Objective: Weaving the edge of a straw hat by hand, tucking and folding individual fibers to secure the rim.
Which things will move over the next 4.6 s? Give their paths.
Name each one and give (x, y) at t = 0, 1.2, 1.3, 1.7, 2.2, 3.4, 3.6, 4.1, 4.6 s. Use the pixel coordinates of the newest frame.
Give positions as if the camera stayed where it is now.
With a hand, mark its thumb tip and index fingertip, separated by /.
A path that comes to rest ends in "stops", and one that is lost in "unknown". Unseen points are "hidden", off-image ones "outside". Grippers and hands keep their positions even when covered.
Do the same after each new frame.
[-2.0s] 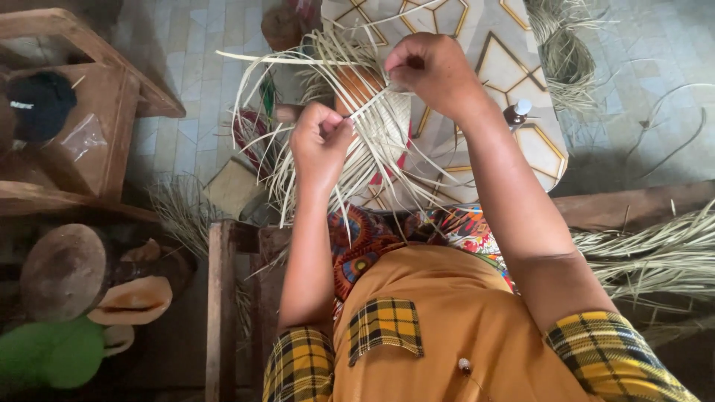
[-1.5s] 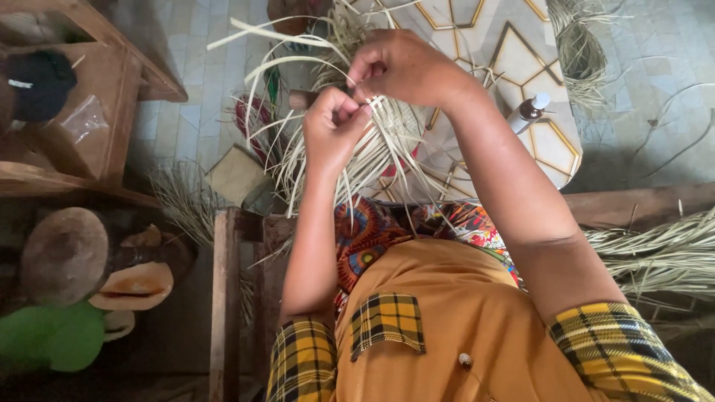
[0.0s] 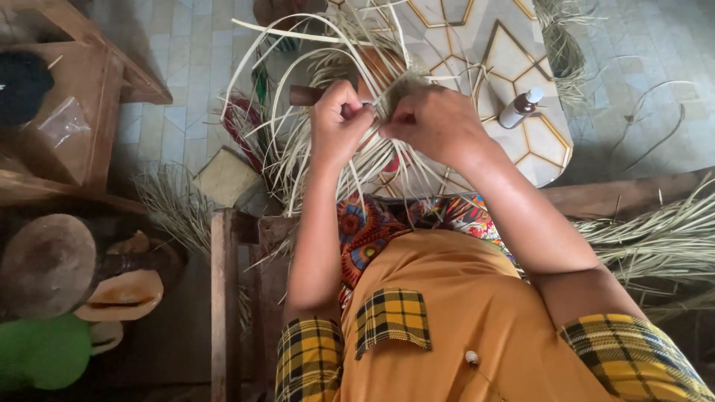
partly woven straw hat on wooden form: (378, 107) (385, 102) (387, 101) (392, 100) (388, 101) (382, 106) (382, 104) (386, 103) (397, 97)
left hand: (372, 110)/(362, 115) (373, 106)/(361, 120) (372, 106)/(360, 121) (376, 104)/(361, 121) (376, 103)/(357, 117) (377, 100)/(359, 116) (378, 100)/(360, 114) (383, 100)/(363, 111) (385, 92)/(362, 71)
right hand: (381, 133)/(393, 130) (383, 8)/(374, 10) (374, 51)/(373, 39) (373, 80)/(368, 81) (395, 80)/(396, 94) (397, 120)/(393, 108) (407, 120)/(399, 117) (390, 94)/(386, 96) (395, 29)/(410, 31)

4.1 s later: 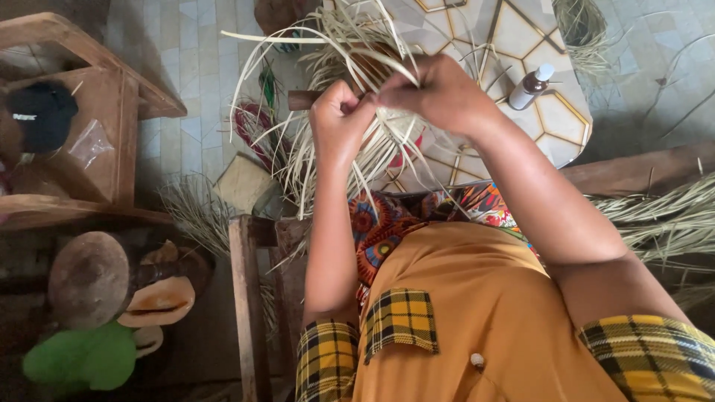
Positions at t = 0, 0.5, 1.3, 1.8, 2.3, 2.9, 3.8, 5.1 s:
partly woven straw hat on wooden form: (378, 106) (387, 99) (382, 103) (381, 105) (383, 100) stops
left hand: (376, 102)/(356, 116) (376, 94)/(351, 76) (381, 89)/(360, 63) (379, 91)/(347, 61) (379, 89)/(354, 43) (381, 91)/(373, 77) (391, 81)/(375, 66) (385, 83)/(360, 22)
right hand: (380, 97)/(377, 100) (376, 33)/(391, 34) (385, 120)/(384, 123) (410, 101)/(411, 106) (398, 110)/(408, 120) (362, 32)/(337, 6) (410, 114)/(405, 107) (401, 106)/(407, 118)

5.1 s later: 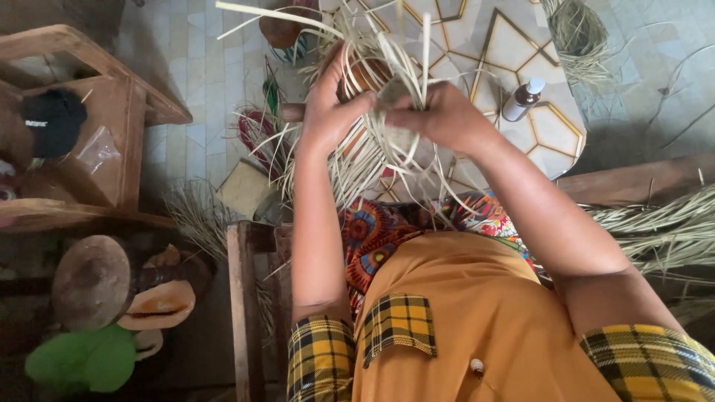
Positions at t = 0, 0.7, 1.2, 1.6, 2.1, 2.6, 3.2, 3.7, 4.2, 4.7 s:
left hand: (374, 96)/(349, 38) (376, 95)/(367, 38) (375, 95)/(372, 50) (398, 81)/(391, 68) (382, 93)/(352, 29) (380, 93)/(347, 25) (391, 88)/(362, 49) (379, 94)/(368, 32) (374, 79)/(339, 23) (382, 83)/(338, 22)
right hand: (387, 118)/(394, 129) (381, 54)/(367, 49) (357, 39)/(361, 48) (379, 97)/(374, 85) (396, 100)/(407, 112) (393, 83)/(403, 112) (356, 50)/(373, 52) (379, 75)/(380, 73) (394, 75)/(386, 68) (401, 105)/(414, 107)

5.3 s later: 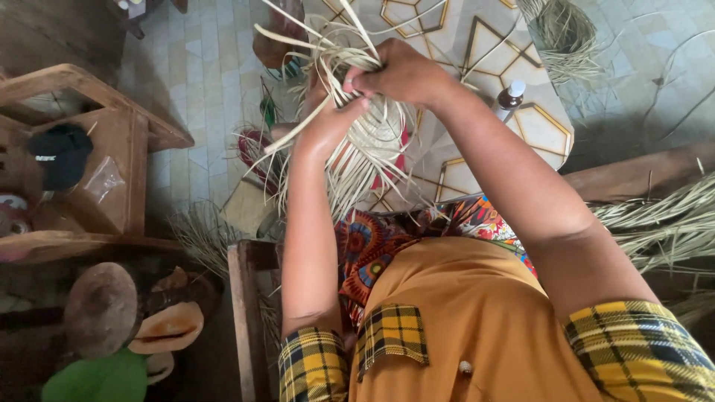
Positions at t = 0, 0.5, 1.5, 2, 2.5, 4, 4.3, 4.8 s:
partly woven straw hat on wooden form: (364, 125) (362, 127) (364, 129) (364, 128) (363, 110) (367, 89) stops
left hand: (370, 100)/(369, 78) (364, 97)/(360, 63) (369, 97)/(323, 45) (368, 96)/(317, 37) (365, 88)/(333, 24) (377, 83)/(329, 13) (374, 83)/(341, 18) (375, 85)/(341, 14)
right hand: (355, 83)/(374, 79) (362, 94)/(357, 89) (403, 136)/(411, 141) (410, 120)/(410, 101) (370, 70)/(366, 76) (402, 61)/(410, 74) (384, 77)/(396, 97) (380, 76)/(386, 100)

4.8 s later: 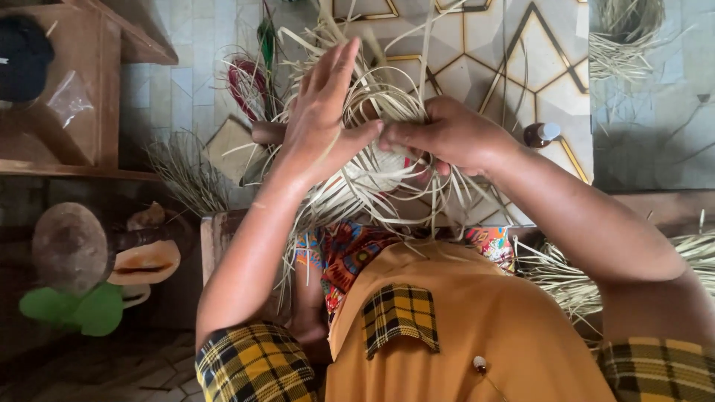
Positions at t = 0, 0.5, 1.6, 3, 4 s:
partly woven straw hat on wooden form: (362, 143) (354, 141) (362, 136) (347, 155) (326, 146)
left hand: (380, 127)/(351, 40) (372, 128)/(351, 44) (384, 115)/(367, 50) (280, 196)/(289, 193) (254, 216)/(256, 210)
right hand: (386, 129)/(388, 152) (374, 97)/(373, 112) (386, 114)/(391, 108) (449, 152)/(433, 134) (371, 131)/(368, 93)

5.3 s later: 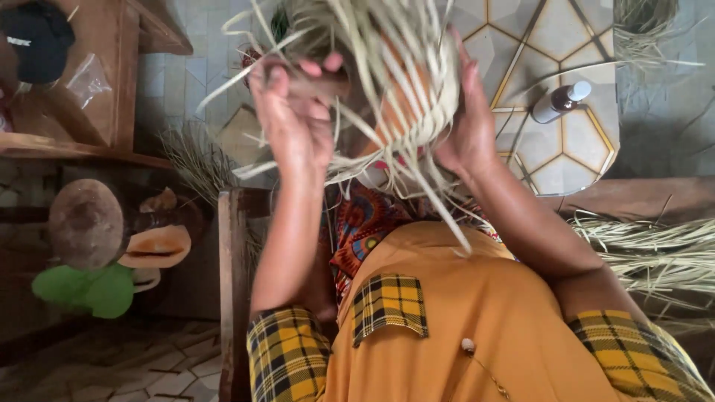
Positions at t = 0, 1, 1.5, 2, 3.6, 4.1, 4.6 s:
partly woven straw hat on wooden form: (404, 89) (399, 126) (399, 139) (400, 135) (423, 136) (423, 136) (417, 124)
left hand: (274, 71)/(281, 57) (299, 94)/(315, 88) (382, 101)/(407, 56) (376, 212)/(373, 194) (288, 97)/(246, 56) (406, 209)/(407, 189) (455, 174)/(448, 128)
right hand: (475, 68)/(449, 30) (453, 97)/(448, 57) (465, 110)/(454, 60) (437, 111)/(428, 111) (545, 62)/(524, 63) (506, 37)/(500, 42) (577, 16)/(570, 16)

